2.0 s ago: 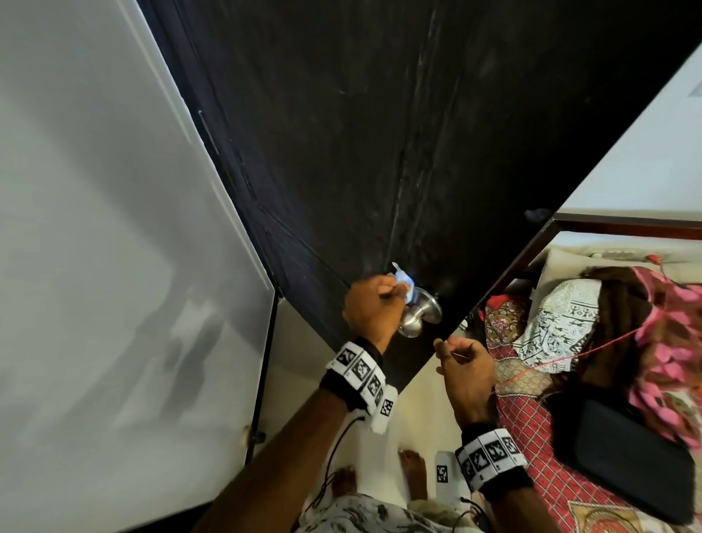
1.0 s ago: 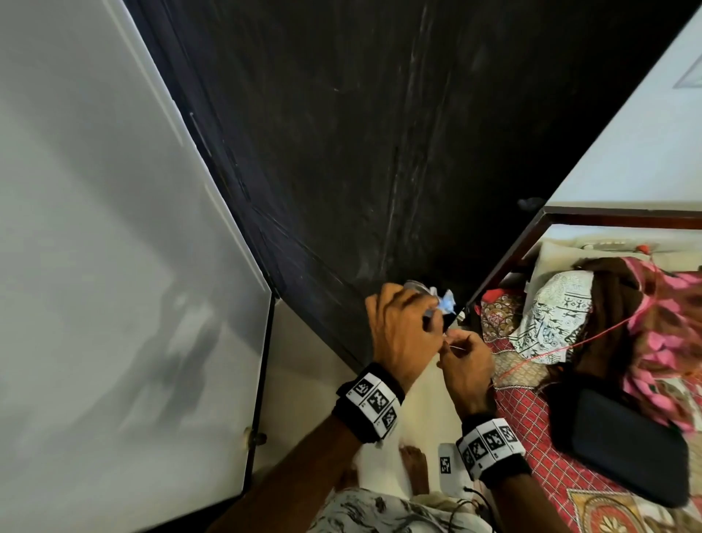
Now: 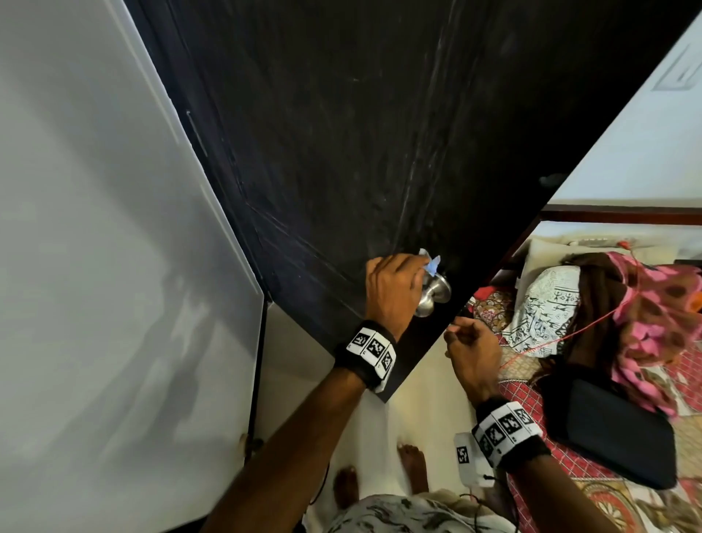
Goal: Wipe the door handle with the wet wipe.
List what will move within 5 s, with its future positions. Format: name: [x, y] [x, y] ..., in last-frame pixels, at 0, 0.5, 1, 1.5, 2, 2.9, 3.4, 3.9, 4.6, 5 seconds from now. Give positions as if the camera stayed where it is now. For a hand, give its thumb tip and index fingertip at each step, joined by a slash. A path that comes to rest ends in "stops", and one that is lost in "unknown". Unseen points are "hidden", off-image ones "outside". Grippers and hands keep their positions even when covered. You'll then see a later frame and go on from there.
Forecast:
small blue wet wipe: [431, 265] [417, 265] [415, 279] [454, 299] [449, 295] [452, 256] [457, 262] [470, 288] [492, 308] [487, 285]
dark door with silver knobs: [378, 159] [378, 159] [378, 159] [378, 159] [378, 159] [370, 128] [370, 129] [356, 133] [350, 130] [339, 117]
left hand: [421, 268]/[424, 261] [403, 267]/[411, 261] [409, 301]/[414, 285] [453, 301]/[442, 297] [433, 313]/[434, 301] [435, 280]/[426, 281] [432, 280]/[422, 281] [431, 279]/[422, 283] [439, 288]/[418, 288] [442, 295]/[418, 292]
right hand: [447, 332]/[451, 322] [450, 329]/[451, 321] [458, 324]/[452, 321] [466, 311]/[454, 318] [452, 300]/[445, 302] [451, 252]/[453, 258] [450, 264]/[459, 272] [467, 285]/[472, 293] [492, 307]/[495, 312] [494, 287]/[493, 277]

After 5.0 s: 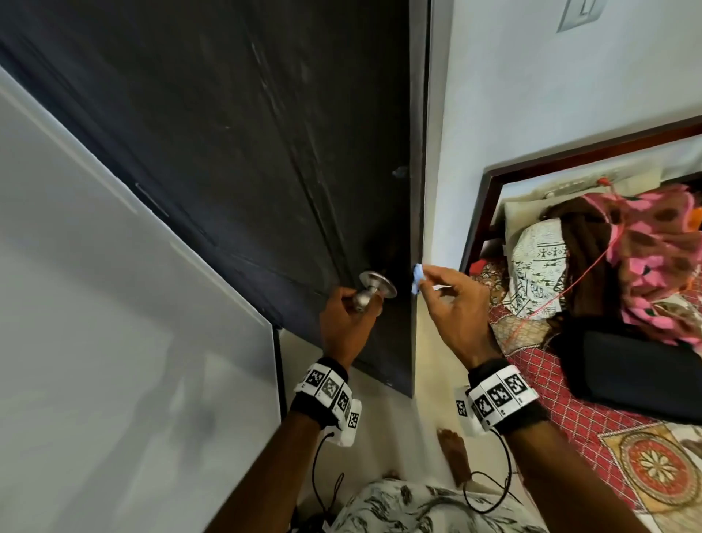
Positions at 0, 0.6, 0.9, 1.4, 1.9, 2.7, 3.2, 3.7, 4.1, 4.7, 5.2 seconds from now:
small blue wet wipe: [418, 277] [416, 287] [417, 298] [405, 321] [401, 324] [407, 302] [411, 307] [408, 302] [408, 298] [402, 330] [399, 346]
dark door with silver knobs: [258, 154] [260, 164] [266, 175] [279, 191] [282, 196] [265, 182] [263, 182] [259, 177] [258, 179] [252, 169] [248, 162]
left hand: [381, 296]/[363, 298] [374, 309]/[359, 305] [373, 307]/[358, 306] [342, 310]/[351, 312] [353, 310]/[351, 313] [365, 325]/[347, 321] [366, 323]/[349, 319] [365, 323]/[348, 320] [365, 322]/[349, 318] [365, 323]/[348, 319] [363, 327]/[346, 321]
right hand: [423, 277]/[423, 267] [424, 295]/[420, 288] [420, 305]/[422, 295] [411, 322]/[411, 315] [406, 324]/[405, 318] [413, 304]/[414, 293] [416, 308]/[417, 303] [412, 310]/[413, 300] [418, 300]/[417, 291] [408, 331]/[405, 325] [407, 345]/[404, 339]

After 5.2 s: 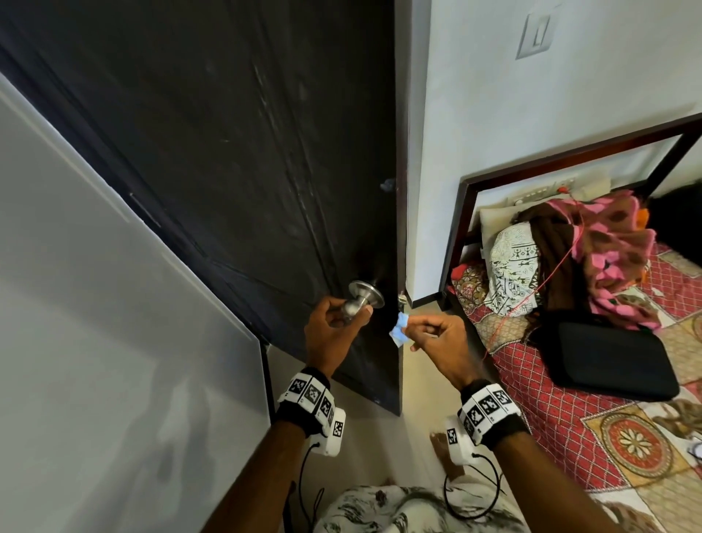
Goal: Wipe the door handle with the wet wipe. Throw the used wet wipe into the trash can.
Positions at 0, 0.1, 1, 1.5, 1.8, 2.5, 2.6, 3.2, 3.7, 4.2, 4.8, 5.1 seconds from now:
small blue wet wipe: [400, 329] [408, 328] [398, 396] [373, 444] [355, 507] outside outside [360, 455] [319, 518] outside outside outside
dark door with silver knobs: [252, 165] [251, 167] [244, 281] [245, 337] [261, 367] [261, 367] [261, 367] [225, 297] [170, 323] [154, 338] [282, 443] [282, 443]
left hand: [367, 311]/[350, 308] [366, 313]/[348, 310] [301, 388]/[296, 393] [335, 465]/[316, 439] outside/[326, 519] outside outside [330, 423]/[304, 438] [261, 483]/[256, 492] [225, 510]/[223, 522] outside outside
right hand: [407, 327]/[405, 321] [415, 329]/[412, 321] [401, 391]/[395, 386] [376, 443]/[369, 439] [362, 498]/[352, 505] outside outside [358, 457]/[331, 435] [322, 520]/[273, 477] outside/[247, 500] outside outside

